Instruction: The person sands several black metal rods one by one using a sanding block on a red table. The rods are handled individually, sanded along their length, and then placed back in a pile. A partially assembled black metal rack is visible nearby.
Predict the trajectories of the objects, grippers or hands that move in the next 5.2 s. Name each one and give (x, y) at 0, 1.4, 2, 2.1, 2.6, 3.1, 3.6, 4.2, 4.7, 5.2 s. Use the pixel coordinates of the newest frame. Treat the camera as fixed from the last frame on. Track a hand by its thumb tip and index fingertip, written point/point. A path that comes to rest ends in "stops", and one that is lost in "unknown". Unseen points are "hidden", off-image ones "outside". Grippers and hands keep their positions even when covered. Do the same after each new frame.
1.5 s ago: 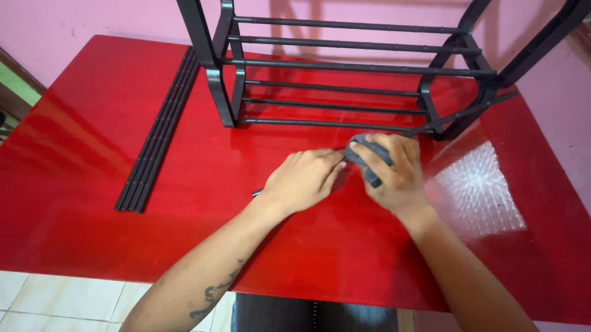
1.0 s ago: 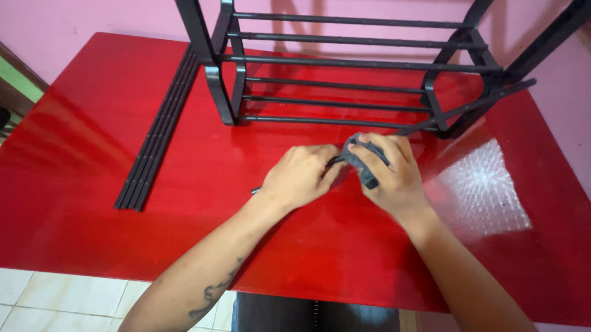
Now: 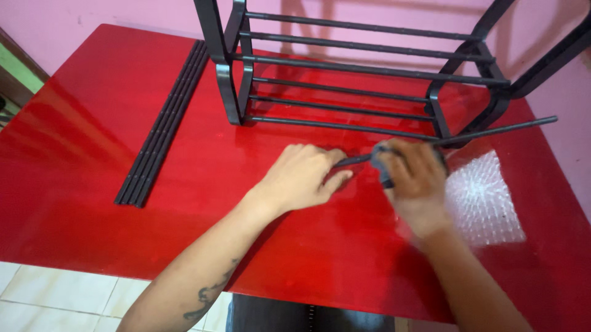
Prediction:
black metal rod: (406, 150) (55, 114) (150, 100) (150, 100) (148, 101) (147, 103) (151, 104) (160, 101) stops
gray cloth with black trim: (392, 162) (202, 163) (213, 157) stops
left hand: (349, 175)/(337, 167) (49, 189)/(48, 180) (143, 134)/(141, 134) (144, 141)/(141, 140) (148, 138)/(142, 133) (143, 141)/(145, 135) (152, 133)/(148, 115) (170, 128)/(176, 105) stops
right hand: (388, 172)/(384, 156) (187, 153)/(179, 139) (182, 141)/(201, 115) (179, 139)/(200, 113) (170, 146)/(181, 111) (170, 145)/(184, 113) (170, 143)/(180, 110) (171, 145)/(177, 114) stops

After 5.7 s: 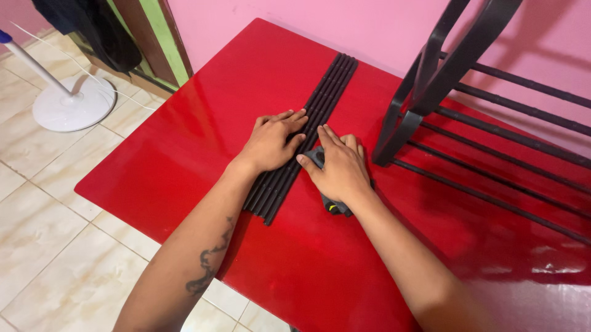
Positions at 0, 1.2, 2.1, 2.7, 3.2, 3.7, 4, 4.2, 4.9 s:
gray cloth with black trim: (331, 183) (329, 188) (438, 290) stops
left hand: (300, 138)/(304, 119) (305, 129)/(308, 101) outside outside outside outside outside outside (446, 263)/(451, 241)
right hand: (299, 159)/(324, 126) (310, 174)/(330, 148) (564, 43)/outside (494, 9)/(513, 4) outside/(522, 4) (497, 27)/(505, 21) (511, 43)/(514, 34) (528, 57)/(530, 37) (462, 274)/(449, 248)

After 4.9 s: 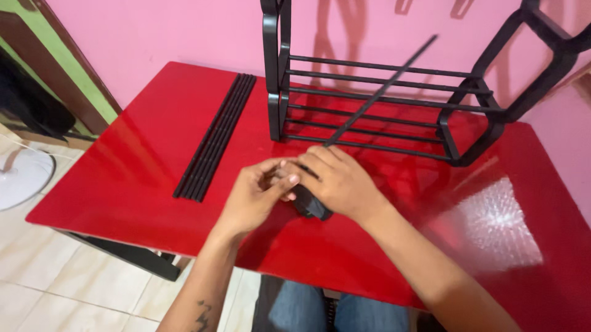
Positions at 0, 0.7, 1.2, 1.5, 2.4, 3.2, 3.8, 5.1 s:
gray cloth with black trim: (309, 200) (309, 200) (363, 148) (392, 159) (405, 165) (364, 211) (328, 224) (305, 216)
black metal rod: (362, 110) (355, 225) (374, 212) (399, 208) (374, 207) stops
left hand: (295, 177)/(300, 164) (267, 197)/(274, 195) (294, 182)/(296, 179) (322, 175)/(325, 159) (345, 149)/(346, 148) (311, 165)/(313, 150) (348, 261)/(338, 217) (295, 214)/(295, 191)
right hand: (305, 179)/(288, 164) (298, 186)/(312, 159) (385, 147)/(383, 146) (425, 156)/(412, 145) (445, 156)/(451, 151) (442, 195)/(423, 203) (382, 240)/(394, 207) (328, 197)/(327, 195)

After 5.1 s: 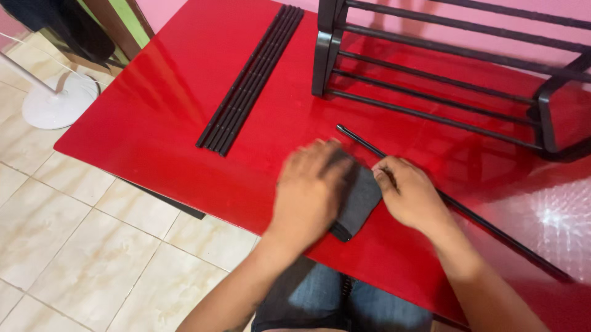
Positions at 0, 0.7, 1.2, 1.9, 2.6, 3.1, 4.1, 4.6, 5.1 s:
gray cloth with black trim: (354, 196) (332, 180) (335, 175) (361, 165) (475, 130) (466, 144) (438, 164) (502, 164) (520, 165)
black metal rod: (445, 198) (445, 198) (445, 198) (445, 198) (458, 198) (391, 207) (343, 173) (400, 159) (400, 164)
left hand: (340, 189)/(343, 161) (342, 218)/(340, 195) (318, 172)/(334, 148) (355, 162)/(353, 150) (401, 169)/(387, 147) (343, 152)/(330, 138) (413, 153)/(421, 141) (485, 155)/(484, 144) (474, 158)/(479, 144)
right hand: (378, 172)/(377, 169) (371, 188)/(365, 184) (353, 165)/(363, 161) (391, 148)/(385, 128) (461, 124)/(488, 102) (450, 134)/(470, 117) (437, 166)/(438, 151) (495, 162)/(512, 144) (508, 157)/(526, 144)

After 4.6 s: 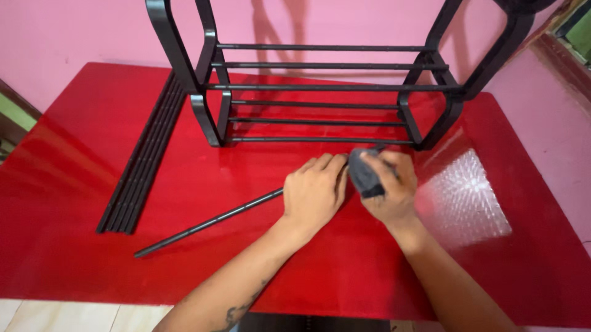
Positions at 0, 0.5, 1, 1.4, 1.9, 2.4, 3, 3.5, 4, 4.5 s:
gray cloth with black trim: (368, 172) (377, 169) (379, 169) (369, 176) (378, 170) (385, 167) (362, 178) (366, 176) (378, 171) (375, 166)
black metal rod: (268, 196) (268, 202) (270, 204) (269, 202) (269, 206) (268, 204) (263, 207) (268, 205) (268, 208) (271, 210)
left hand: (347, 170)/(344, 161) (341, 174)/(340, 162) (337, 177)/(340, 168) (338, 176)/(341, 165) (338, 176)/(340, 166) (336, 176)/(338, 168) (338, 176)/(341, 164) (338, 177)/(338, 162) (340, 176)/(333, 169) (341, 174)/(334, 167)
right hand: (364, 171)/(366, 155) (370, 165)/(373, 153) (374, 164)/(379, 150) (361, 172)/(367, 159) (375, 167)/(377, 154) (381, 162)/(385, 151) (358, 174)/(359, 161) (362, 173)/(363, 162) (368, 160)/(376, 154) (370, 157)/(375, 149)

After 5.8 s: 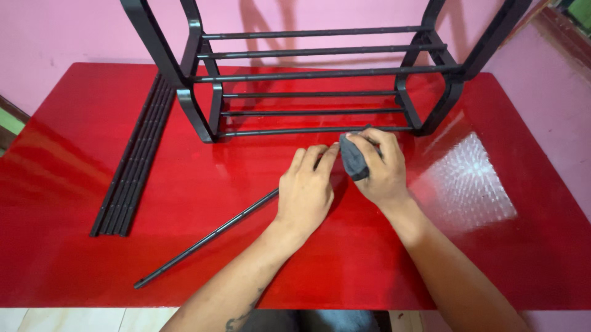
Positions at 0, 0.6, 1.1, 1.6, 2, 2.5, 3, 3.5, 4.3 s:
gray cloth with black trim: (356, 156) (376, 143) (369, 148) (353, 160) (355, 157) (342, 170) (347, 169) (366, 163) (372, 155)
black metal rod: (262, 200) (267, 200) (268, 204) (267, 205) (260, 206) (268, 207) (257, 206) (280, 205) (276, 201)
left hand: (321, 177)/(336, 144) (321, 177)/(334, 145) (323, 175)/(332, 147) (326, 170)/(324, 160) (323, 165)/(320, 161) (320, 171)/(321, 161) (316, 174)/(319, 166) (334, 168)/(329, 156) (334, 166)/(330, 156)
right hand: (353, 152)/(353, 136) (371, 138)/(376, 121) (364, 143)/(365, 130) (350, 161)/(347, 145) (351, 159)/(346, 142) (338, 171)/(335, 156) (340, 169)/(335, 158) (354, 159)/(352, 153) (360, 148)/(358, 140)

